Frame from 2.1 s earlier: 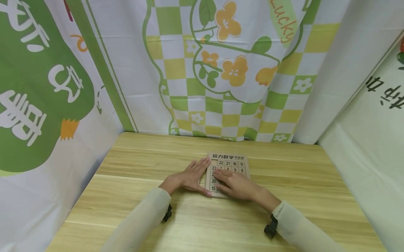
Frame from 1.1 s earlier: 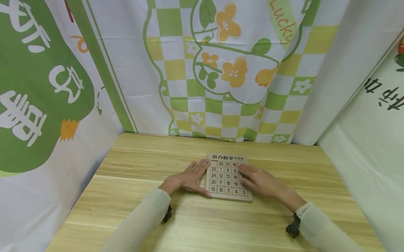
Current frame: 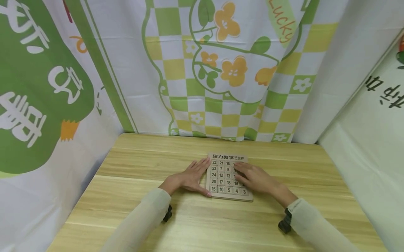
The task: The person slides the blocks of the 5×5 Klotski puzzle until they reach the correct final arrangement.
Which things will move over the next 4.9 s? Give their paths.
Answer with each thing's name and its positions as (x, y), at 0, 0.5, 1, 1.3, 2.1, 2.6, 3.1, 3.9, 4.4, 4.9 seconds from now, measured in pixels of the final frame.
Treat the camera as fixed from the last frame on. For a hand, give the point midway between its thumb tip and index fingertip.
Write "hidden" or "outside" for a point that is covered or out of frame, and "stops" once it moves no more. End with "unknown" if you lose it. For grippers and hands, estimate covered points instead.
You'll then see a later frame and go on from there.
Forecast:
right hand: (237, 170) (237, 170) (244, 174) (246, 180) (247, 198) (247, 195) (246, 191) (234, 194) (222, 196) (221, 197)

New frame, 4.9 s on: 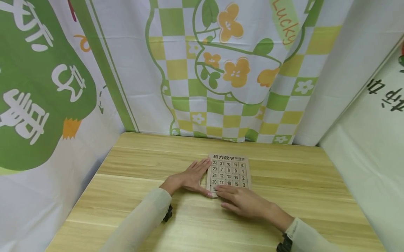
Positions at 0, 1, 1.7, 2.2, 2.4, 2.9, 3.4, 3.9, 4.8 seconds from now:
right hand: (221, 197) (229, 196) (222, 178) (218, 171) (218, 171) (218, 178) (219, 177) (232, 175) (245, 172)

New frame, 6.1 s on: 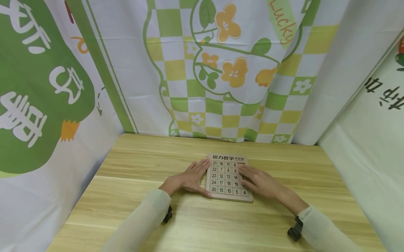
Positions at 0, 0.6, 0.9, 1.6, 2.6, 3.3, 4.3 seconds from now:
right hand: (242, 174) (249, 184) (249, 190) (248, 198) (242, 192) (224, 197) (227, 198)

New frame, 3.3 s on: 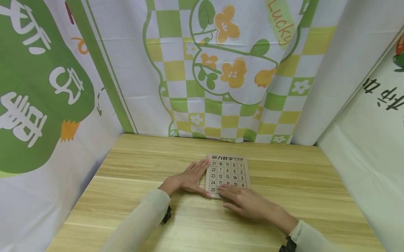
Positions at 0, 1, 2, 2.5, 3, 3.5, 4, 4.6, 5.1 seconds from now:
right hand: (223, 197) (227, 198) (224, 189) (219, 176) (215, 172) (215, 179) (220, 178) (236, 173) (242, 171)

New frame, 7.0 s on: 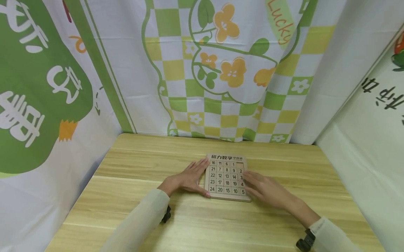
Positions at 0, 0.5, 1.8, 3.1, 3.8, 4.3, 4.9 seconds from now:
wooden tile 5: (243, 192) (243, 191) (242, 185) (242, 184) (242, 184) (242, 184) hidden
right hand: (246, 181) (246, 196) (243, 191) (218, 198) (228, 198) (226, 194) (221, 178)

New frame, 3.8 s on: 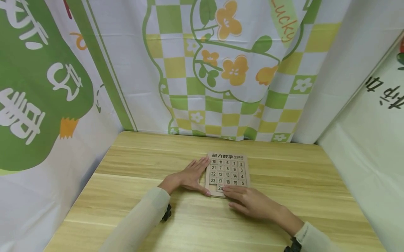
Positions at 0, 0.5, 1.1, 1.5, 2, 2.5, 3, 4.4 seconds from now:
right hand: (228, 197) (226, 193) (221, 177) (218, 172) (217, 172) (216, 177) (224, 176) (236, 170)

